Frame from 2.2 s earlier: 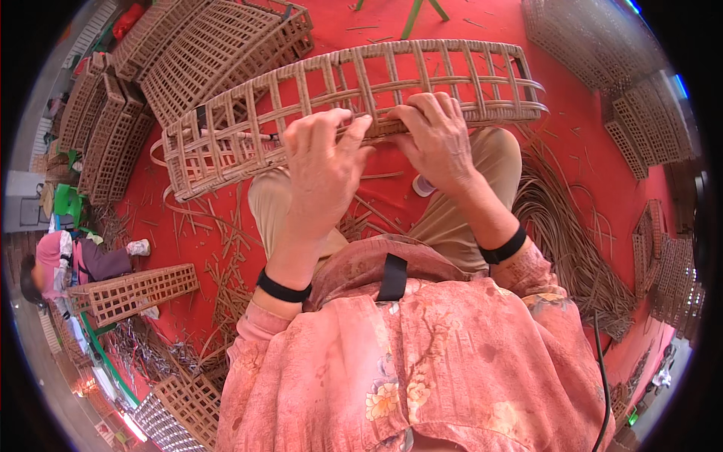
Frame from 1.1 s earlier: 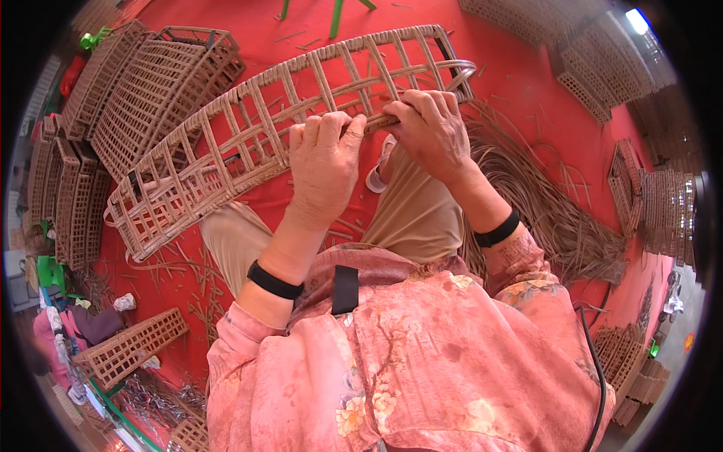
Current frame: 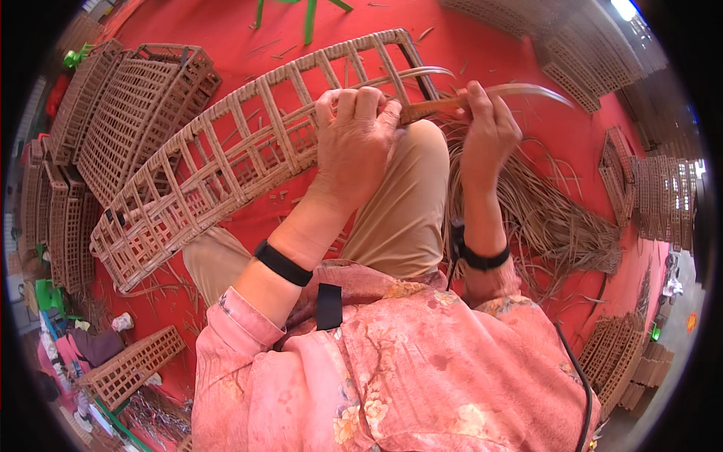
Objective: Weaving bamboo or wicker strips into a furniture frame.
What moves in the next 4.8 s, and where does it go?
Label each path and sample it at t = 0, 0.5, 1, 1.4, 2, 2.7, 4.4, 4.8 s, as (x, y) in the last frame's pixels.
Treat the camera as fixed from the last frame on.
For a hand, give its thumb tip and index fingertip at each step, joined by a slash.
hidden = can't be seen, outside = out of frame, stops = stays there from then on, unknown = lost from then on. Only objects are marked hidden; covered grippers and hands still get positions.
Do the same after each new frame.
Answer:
long woven wicker furniture frame: (254, 141) (255, 146) (253, 134) (234, 141) (238, 135) (231, 140) (232, 144) (224, 154)
long flat wicker strip: (474, 95) (463, 111) (463, 111) (193, 216) (193, 216) (129, 291) (92, 318) (135, 212)
left hand: (395, 134)/(396, 106) (408, 142)/(404, 128) (340, 163)/(338, 150) (259, 206)/(247, 185) (209, 216)/(198, 206) (164, 264)/(142, 257) (59, 368)/(56, 365) (146, 245)/(111, 221)
right hand: (475, 85)/(462, 91) (478, 100)/(472, 109) (483, 95)/(475, 109) (293, 183)/(284, 158) (258, 187)/(241, 175) (189, 240)/(165, 235) (175, 274)/(153, 260) (119, 215)/(117, 194)

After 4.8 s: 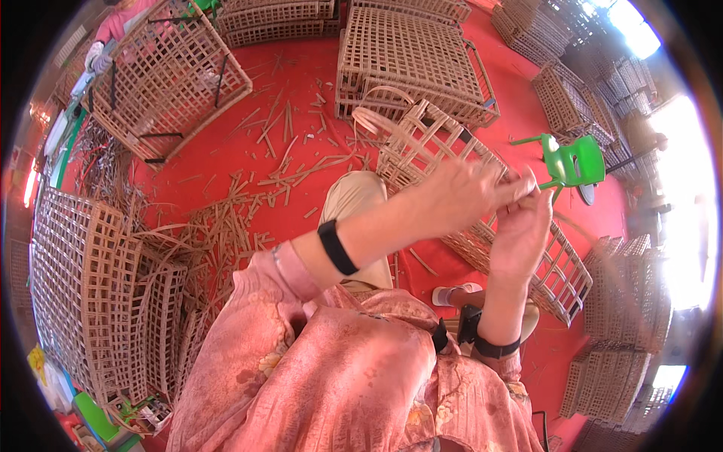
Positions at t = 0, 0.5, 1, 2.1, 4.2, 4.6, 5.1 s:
long flat wicker strip: (508, 181) (373, 158) (379, 169) (390, 133) (459, 189) (453, 185) (479, 198)
left hand: (491, 196)/(528, 178) (301, 121)/(296, 142) (314, 107)/(309, 93) (380, 134)/(373, 135) (451, 182)/(450, 178) (448, 179)/(447, 167) (476, 200)/(479, 191)
right hand: (535, 190)/(525, 168) (545, 201)/(524, 199) (471, 183)/(458, 175) (413, 153)/(419, 143) (480, 199)/(474, 204) (471, 196)/(464, 206) (505, 225)/(497, 228)

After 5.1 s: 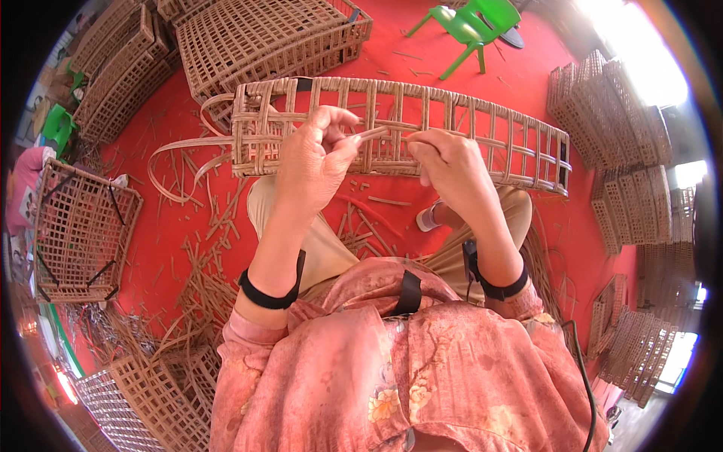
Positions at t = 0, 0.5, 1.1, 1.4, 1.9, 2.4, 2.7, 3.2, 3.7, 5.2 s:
long woven wicker furniture frame: (401, 130) (411, 133) (422, 135) (426, 135) (429, 139) (428, 136) (438, 137) (438, 134) (427, 135) (404, 160)
long flat wicker strip: (373, 133) (408, 147) (427, 151) (432, 153) (482, 157) (474, 155) (490, 169) (472, 152) (486, 154) (409, 178)
left hand: (364, 143)/(362, 130) (394, 135)/(391, 120) (417, 150)/(412, 143) (421, 150)/(420, 144) (473, 156)/(474, 146) (462, 168)/(464, 159) (493, 171)/(493, 167) (464, 145)/(454, 142) (481, 156)/(471, 147) (350, 184)/(365, 168)
right hand: (417, 146)/(414, 150) (435, 150)/(435, 153) (452, 157)/(443, 157) (453, 158)/(445, 156) (522, 153)/(520, 155) (495, 157)/(485, 150) (494, 157)/(483, 150) (490, 159)/(479, 155) (490, 160)/(481, 160) (453, 194)/(456, 201)

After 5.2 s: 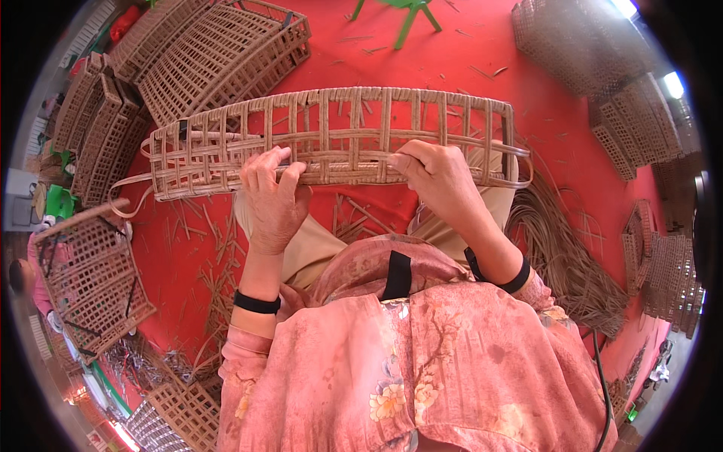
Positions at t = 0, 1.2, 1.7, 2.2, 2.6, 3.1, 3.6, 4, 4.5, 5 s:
long woven wicker furniture frame: (333, 141) (336, 141) (342, 138) (336, 139) (336, 142) (363, 137) (355, 137) (355, 136) (312, 144) (299, 149)
long flat wicker strip: (345, 157) (390, 155) (473, 163) (440, 156) (460, 158) (498, 158) (485, 158) (491, 158) (517, 150) (542, 170)
left hand: (296, 181)/(299, 162) (374, 160)/(363, 166) (454, 159)/(454, 154) (431, 154)/(428, 147) (441, 148)/(438, 140) (484, 167)/(482, 160) (475, 163)/(473, 157) (483, 158)/(474, 158) (501, 170)/(496, 165) (426, 140)/(422, 124)
right hand: (392, 158)/(404, 164) (420, 160)/(428, 164) (489, 169)/(489, 172) (453, 163)/(454, 167) (479, 172)/(486, 176) (518, 165)/(521, 165) (497, 163)/(512, 145) (498, 166)/(512, 149) (517, 163)/(510, 161) (577, 177)/(570, 174)

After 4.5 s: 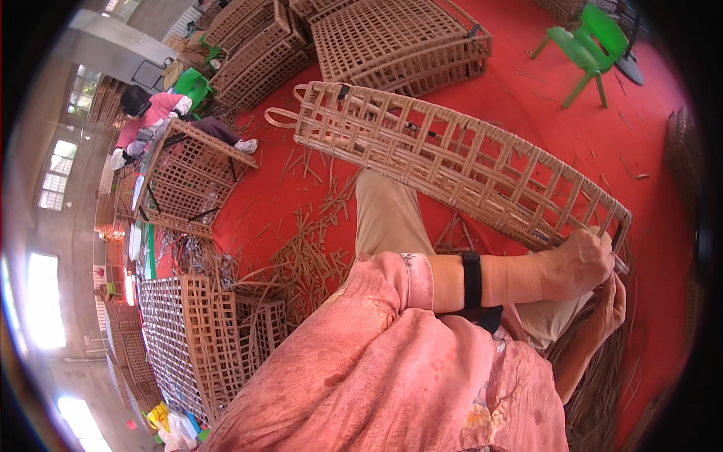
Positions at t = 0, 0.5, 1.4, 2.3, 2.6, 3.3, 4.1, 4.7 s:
long woven wicker furniture frame: (463, 160) (451, 159) (450, 161) (492, 163) (500, 173) (511, 168) (499, 182) (497, 174)
long flat wicker strip: (618, 262) (628, 295) (650, 289) (665, 280) (659, 283) (661, 272) (665, 280) (669, 266)
long flat wicker strip: (297, 90) (297, 90) (297, 90) (297, 90) (297, 90) (297, 90) (284, 133) (249, 149)
left hand: (597, 273)/(596, 266) (554, 210)/(557, 195) (299, 104)/(301, 107) (329, 123)/(332, 142) (332, 136)/(338, 157) (356, 157)/(356, 148) (316, 159)/(333, 153) (167, 162)/(168, 161)
right hand: (612, 275)/(608, 269) (649, 319)/(646, 313) (642, 280)/(638, 264) (662, 269)/(657, 257) (659, 273)/(655, 261) (666, 260)/(660, 247) (667, 275)/(660, 265) unknown

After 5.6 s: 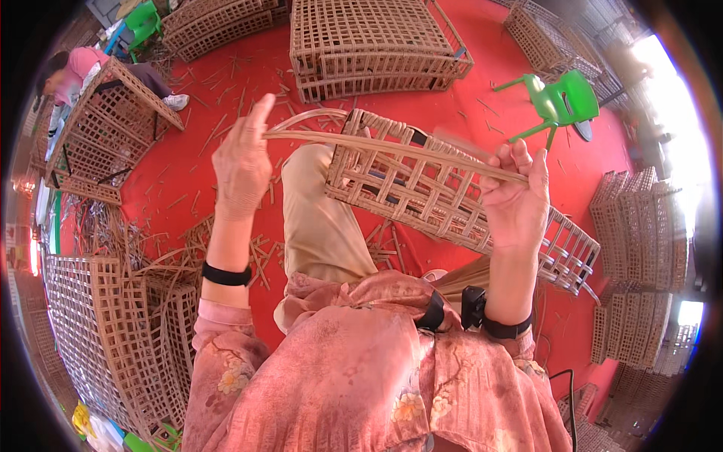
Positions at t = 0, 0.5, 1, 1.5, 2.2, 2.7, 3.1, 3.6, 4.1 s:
long flat wicker strip: (361, 142) (271, 138) (275, 183) (317, 175) (326, 127) (342, 118) (345, 115) (365, 119) (401, 136)
left hand: (261, 132)/(267, 94) (209, 146)/(208, 127) (243, 206)/(189, 146) (315, 183)/(316, 181) (336, 137)/(332, 143) (349, 114)/(338, 122) (353, 116)/(344, 121) (370, 123)/(359, 123) (394, 140)/(399, 133)
right hand: (545, 156)/(515, 145) (548, 147)/(530, 138) (385, 165)/(372, 166) (384, 168)/(381, 162) (384, 143)/(386, 135) (379, 141)/(383, 139) (376, 142)/(383, 146) (380, 127)/(387, 140) (434, 147)/(436, 162)

